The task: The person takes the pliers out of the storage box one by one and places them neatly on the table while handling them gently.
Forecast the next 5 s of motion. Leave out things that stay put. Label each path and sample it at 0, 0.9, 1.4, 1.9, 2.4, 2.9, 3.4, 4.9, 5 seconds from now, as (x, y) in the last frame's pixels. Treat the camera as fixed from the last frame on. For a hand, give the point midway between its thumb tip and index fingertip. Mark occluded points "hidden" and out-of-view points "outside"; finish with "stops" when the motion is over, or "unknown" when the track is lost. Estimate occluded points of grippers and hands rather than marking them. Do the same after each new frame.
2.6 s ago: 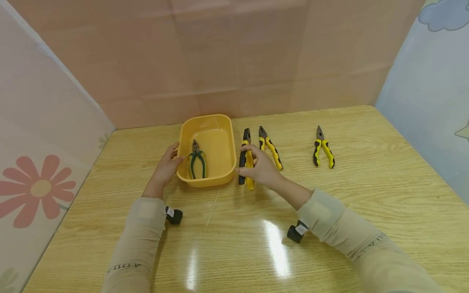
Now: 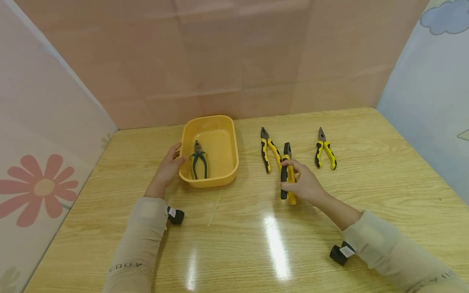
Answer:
large yellow and black combination pliers: (288, 172) (301, 178) (308, 181) (316, 184) (323, 189) (328, 192) (334, 197) stops
right hand: (285, 175) (297, 183) (305, 187) (312, 190) (319, 193) (323, 198) (328, 204) (329, 210) (329, 210)

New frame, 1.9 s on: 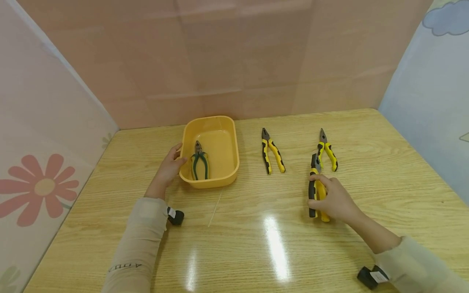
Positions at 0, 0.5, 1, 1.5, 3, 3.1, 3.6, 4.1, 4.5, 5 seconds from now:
large yellow and black combination pliers: (317, 186) (324, 190) (329, 193) (335, 198) stops
right hand: (313, 192) (320, 195) (324, 199) (329, 205) (330, 212) (330, 212) (328, 211) (328, 208) (330, 201) (319, 196)

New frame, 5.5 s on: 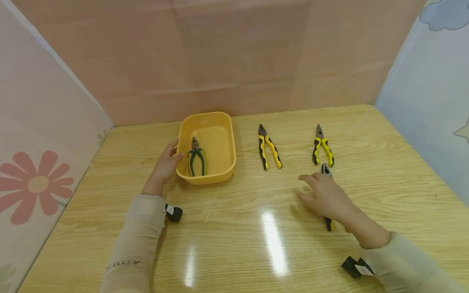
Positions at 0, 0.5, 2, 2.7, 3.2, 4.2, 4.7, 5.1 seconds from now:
right hand: (304, 187) (292, 185) (256, 175) (244, 171) (237, 167) (224, 162) (218, 160) (212, 160)

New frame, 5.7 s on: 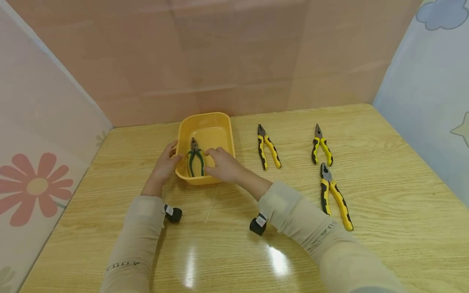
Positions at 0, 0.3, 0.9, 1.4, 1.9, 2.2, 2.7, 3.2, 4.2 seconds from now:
right hand: (206, 161) (203, 161) (197, 162) (192, 161) (189, 162) (188, 163) (187, 164) (189, 166) (193, 164)

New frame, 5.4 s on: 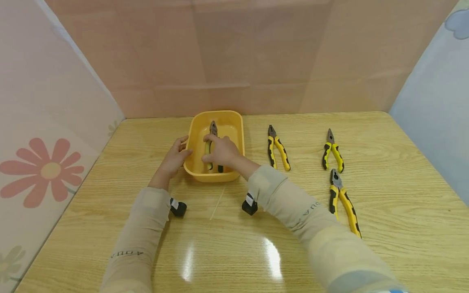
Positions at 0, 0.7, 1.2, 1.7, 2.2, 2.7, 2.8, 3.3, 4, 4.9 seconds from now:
green-handled pliers: (214, 146) (221, 144) (221, 142) (225, 144) (230, 146) (234, 149) (235, 150) (240, 152) (247, 157) (254, 164)
right hand: (204, 149) (212, 147) (212, 145) (217, 147) (221, 150) (225, 154) (227, 155) (231, 158) (239, 164) (247, 171)

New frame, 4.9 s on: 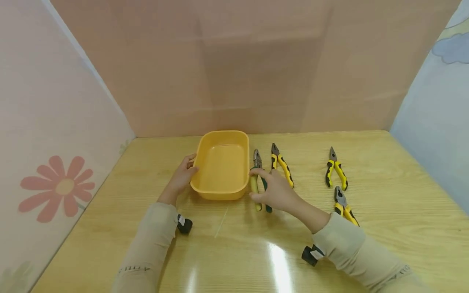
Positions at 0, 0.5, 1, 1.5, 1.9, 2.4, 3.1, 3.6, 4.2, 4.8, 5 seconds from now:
green-handled pliers: (259, 180) (269, 182) (275, 185) (280, 193) (284, 198) (289, 203) (292, 210) (292, 215) stops
right hand: (253, 186) (262, 188) (270, 192) (275, 199) (279, 203) (283, 211) (286, 218) (286, 223) (286, 227) stops

